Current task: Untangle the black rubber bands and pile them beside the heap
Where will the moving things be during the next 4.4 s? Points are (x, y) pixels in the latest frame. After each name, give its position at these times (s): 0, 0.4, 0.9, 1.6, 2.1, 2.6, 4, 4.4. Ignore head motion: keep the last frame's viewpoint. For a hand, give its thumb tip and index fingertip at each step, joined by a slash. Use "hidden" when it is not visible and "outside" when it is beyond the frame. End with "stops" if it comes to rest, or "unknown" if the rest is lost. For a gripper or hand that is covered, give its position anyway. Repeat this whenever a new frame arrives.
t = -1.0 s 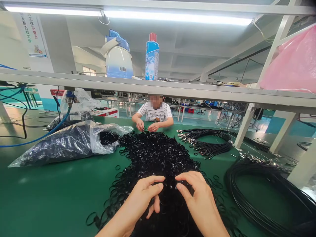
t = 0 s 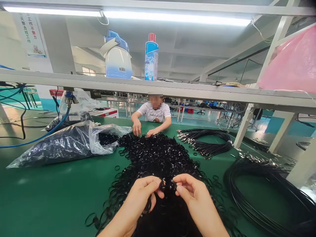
tangled bunch of black rubber bands: (166, 186) (165, 189) (166, 192) (165, 197) (157, 188) (161, 191) (147, 196) (141, 207)
left hand: (162, 179)/(165, 191) (166, 183)/(167, 187) (168, 189)/(168, 196) (168, 193)/(166, 196) (159, 183)/(159, 191) (163, 186)/(162, 190) (157, 178)/(161, 181) (155, 176)/(159, 178)
right hand: (178, 186)/(173, 181) (176, 187)/(170, 179) (173, 190)/(170, 186) (173, 190)/(171, 197) (180, 180)/(181, 184) (166, 196)/(162, 203) (182, 184)/(178, 181) (179, 186)/(179, 192)

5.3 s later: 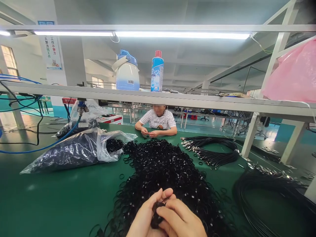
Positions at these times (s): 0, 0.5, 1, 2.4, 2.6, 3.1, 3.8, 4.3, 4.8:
tangled bunch of black rubber bands: (157, 215) (161, 211) (175, 203) (161, 213) (162, 212) (162, 212) (172, 204) (171, 204) (164, 209)
left hand: (164, 189)/(169, 190) (166, 189)/(161, 198) (177, 196)/(179, 199) (167, 184)/(174, 194) (169, 184)/(175, 197) (167, 184)/(173, 194) (176, 196)/(174, 206) (176, 204)/(177, 207) (176, 203)/(173, 209)

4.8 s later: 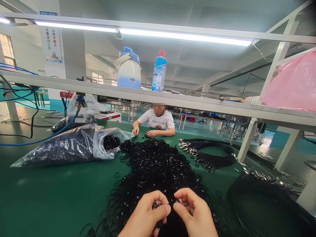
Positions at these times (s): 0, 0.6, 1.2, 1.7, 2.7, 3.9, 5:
tangled bunch of black rubber bands: (159, 211) (153, 210) (164, 206) (162, 197) (167, 203) (164, 204) (164, 202)
left hand: (171, 205)/(168, 211) (162, 186)/(165, 195) (169, 195)/(168, 202) (167, 198)/(166, 201) (174, 200)/(170, 209) (173, 202)/(170, 209) (167, 197)/(168, 193)
right hand: (176, 203)/(174, 199) (190, 196)/(180, 193) (176, 199)/(173, 203) (175, 202)/(173, 198) (175, 198)/(174, 196) (177, 204)/(171, 203) (177, 199)/(175, 197)

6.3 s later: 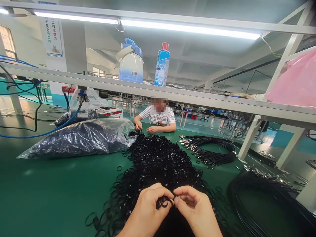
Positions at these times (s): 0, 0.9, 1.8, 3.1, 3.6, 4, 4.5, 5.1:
tangled bunch of black rubber bands: (165, 201) (165, 202) (155, 191) (155, 209) (175, 191) (176, 190) (172, 194) (167, 190)
left hand: (168, 200)/(175, 203) (170, 201)/(175, 204) (162, 190)/(164, 196) (165, 181)/(171, 196) (162, 188)/(173, 188) (160, 201)/(173, 186) (174, 197)/(175, 184) (165, 187)/(169, 185)
right hand: (173, 197)/(172, 195) (175, 200)/(174, 198) (188, 190)/(183, 188) (156, 223)/(152, 209) (179, 188)/(178, 186) (179, 188)/(177, 186) (172, 199)/(174, 189) (176, 195)/(173, 187)

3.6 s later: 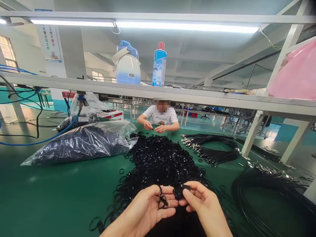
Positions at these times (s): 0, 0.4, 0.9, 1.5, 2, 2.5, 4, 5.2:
tangled bunch of black rubber bands: (178, 192) (179, 191) (175, 195) (170, 192) (170, 196) (168, 191) (168, 189) (169, 196)
left hand: (164, 190)/(175, 190) (163, 203)/(175, 188) (176, 199)/(177, 186) (168, 189)/(171, 186) (172, 195)/(172, 197) (169, 184)/(169, 188) (168, 183)/(166, 187) (172, 186)/(169, 186)
right hand: (182, 189)/(181, 187) (181, 190)/(180, 187) (175, 201)/(176, 191) (179, 197)/(176, 188) (174, 201)/(170, 193) (182, 192)/(179, 186) (187, 189)/(182, 186) (171, 196)/(170, 198)

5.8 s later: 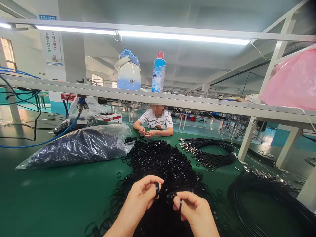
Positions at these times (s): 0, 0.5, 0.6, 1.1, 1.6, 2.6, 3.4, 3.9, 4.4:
tangled bunch of black rubber bands: (168, 196) (169, 201) (168, 201) (164, 193) (170, 199) (165, 198) (170, 205) (164, 207) (165, 204)
left hand: (162, 183)/(164, 181) (162, 200)/(168, 206) (162, 201)/(168, 206) (165, 188)/(164, 197) (166, 200)/(174, 199) (170, 191)/(167, 199) (178, 205)/(173, 211) (171, 201)/(169, 209) (169, 198)/(168, 205)
right hand: (173, 196)/(172, 198) (171, 200)/(170, 201) (171, 201)/(170, 201) (179, 193)/(179, 194) (175, 197)/(175, 197) (178, 192)/(177, 192) (173, 197)/(170, 198) (185, 190)/(183, 190) (176, 197)/(177, 204)

